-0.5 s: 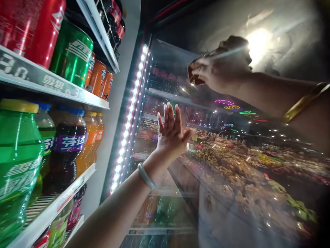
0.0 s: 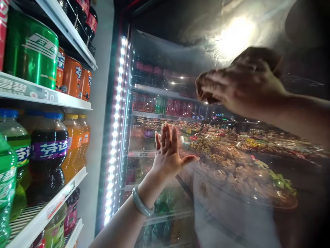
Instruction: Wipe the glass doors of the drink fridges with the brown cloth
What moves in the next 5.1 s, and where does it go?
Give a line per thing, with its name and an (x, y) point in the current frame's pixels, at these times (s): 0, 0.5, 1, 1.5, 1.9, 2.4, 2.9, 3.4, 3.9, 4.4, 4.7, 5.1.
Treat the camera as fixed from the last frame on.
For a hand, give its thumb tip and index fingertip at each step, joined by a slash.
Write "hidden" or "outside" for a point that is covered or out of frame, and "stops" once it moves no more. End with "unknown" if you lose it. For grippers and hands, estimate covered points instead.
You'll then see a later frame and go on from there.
brown cloth: (240, 73) (266, 110) (298, 156) (319, 186) outside outside outside outside outside outside outside outside
left hand: (196, 159)/(174, 125) (203, 160)/(195, 135) (211, 159)/(208, 137) (227, 175)/(226, 152) (250, 178)/(251, 153) (297, 207)/(297, 175) (298, 217)/(305, 186) outside/(318, 231) outside outside/(293, 241) outside/(250, 227) outside/(242, 228)

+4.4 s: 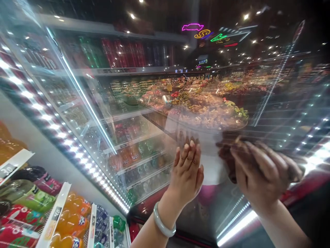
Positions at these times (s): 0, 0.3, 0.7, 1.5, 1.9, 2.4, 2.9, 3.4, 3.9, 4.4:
brown cloth: (258, 163) (217, 164) (226, 142) (205, 144) (194, 160) (177, 163) (165, 164) (152, 168) (155, 172) (159, 176)
left hand: (198, 167)/(198, 148) (180, 166)/(178, 149) (175, 168)/(172, 151) (167, 168)/(165, 151) (153, 166)/(150, 150) (147, 170)/(144, 154) (138, 171)/(133, 157) (130, 177)/(123, 162) (126, 183)/(117, 170) (144, 186)/(136, 171)
right hand: (233, 159)/(231, 153) (205, 169)/(192, 164) (199, 147)/(194, 137) (184, 145)/(178, 136) (182, 160)/(172, 156) (168, 167)/(157, 164) (156, 171)/(146, 168) (145, 176)/(136, 176) unknown

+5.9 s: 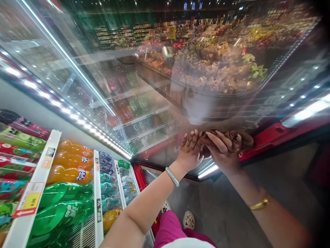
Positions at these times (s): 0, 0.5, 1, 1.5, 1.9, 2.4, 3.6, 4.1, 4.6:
brown cloth: (227, 140) (212, 145) (204, 152) (184, 150) (171, 153) (175, 154) outside hidden hidden
red-framed glass fridge door: (178, 86) (178, 86) (178, 86) (178, 86) (178, 86) (178, 86) (139, 65) (133, 42) (133, 46)
left hand: (200, 150)/(201, 135) (190, 152)/(192, 139) (185, 158)/(186, 145) (168, 154)/(166, 142) (156, 154)/(153, 143) (165, 162)/(165, 149) (295, 143)/outside unknown
right hand: (209, 146)/(202, 142) (200, 152)/(192, 148) (195, 159)/(188, 157) (178, 157)/(171, 156) (168, 158)/(158, 156) (170, 159)/(162, 158) (305, 147)/(319, 132) unknown

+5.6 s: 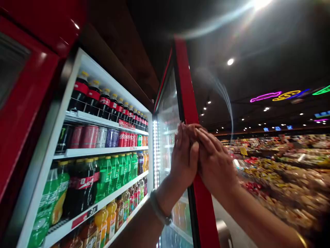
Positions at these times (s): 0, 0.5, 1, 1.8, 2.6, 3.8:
brown cloth: (195, 133) (166, 92) (154, 52) (157, 177) outside outside
red-framed glass fridge door: (180, 172) (172, 169) (168, 160) (155, 187) (128, 211) (104, 188)
left hand: (194, 143)/(191, 125) (167, 102)/(160, 92) (159, 62)/(153, 60) (151, 219)/(135, 170) outside outside
right hand: (197, 149)/(191, 130) (166, 97)/(160, 88) (146, 46)/(155, 50) (151, 206)/(140, 195) outside unknown

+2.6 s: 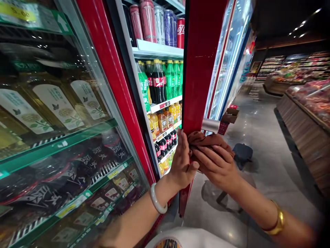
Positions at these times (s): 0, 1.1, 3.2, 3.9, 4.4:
brown cloth: (206, 145) (155, 132) (172, 87) (168, 85) (171, 95)
red-framed glass fridge door: (196, 103) (171, 84) (188, 72) stops
left hand: (197, 169)/(183, 137) (170, 153)/(166, 137) (175, 97)/(179, 83) (171, 89)/(171, 85) (174, 98)/(173, 93)

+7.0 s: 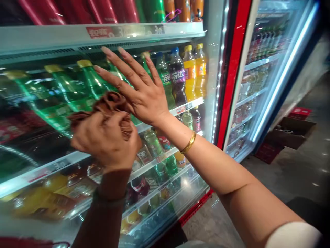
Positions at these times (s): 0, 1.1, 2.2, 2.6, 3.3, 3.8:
brown cloth: (103, 116) (134, 83) (162, 73) (156, 27) (168, 69) (197, 44)
left hand: (130, 124)/(124, 113) (149, 96)/(148, 83) (171, 96)/(175, 82) (167, 48)/(173, 30) (179, 85)/(181, 76) (213, 54)/(211, 38)
right hand: (118, 91)/(117, 97) (157, 70)/(142, 41) (172, 59)/(163, 34) (175, 61)/(174, 37) (180, 73)/(177, 44) (214, 59)/(217, 30)

